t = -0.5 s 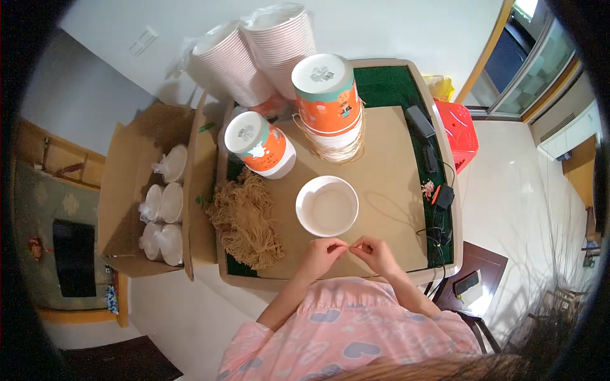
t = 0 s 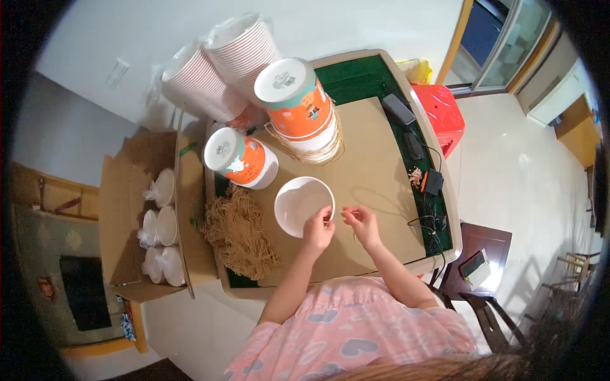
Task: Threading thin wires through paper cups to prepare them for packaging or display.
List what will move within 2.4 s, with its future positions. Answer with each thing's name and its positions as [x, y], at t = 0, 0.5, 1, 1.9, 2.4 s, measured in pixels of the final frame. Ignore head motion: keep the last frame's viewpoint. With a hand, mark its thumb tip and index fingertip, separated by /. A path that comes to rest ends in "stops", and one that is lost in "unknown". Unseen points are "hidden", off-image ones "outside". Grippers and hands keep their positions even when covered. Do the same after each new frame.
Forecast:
paper cup with white interior: [304, 207] [298, 211] [303, 213] [305, 221] [312, 217]
thin tan string: [355, 231] [365, 245] [361, 239] [359, 253] [357, 251]
left hand: [331, 222]/[329, 207] [320, 228]/[320, 215] [329, 228]/[329, 215] [333, 225]/[331, 226] [329, 215]/[332, 217]
right hand: [346, 214]/[346, 214] [330, 221]/[331, 218] [336, 220]/[336, 216] [338, 225]/[332, 211] [339, 223]/[340, 220]

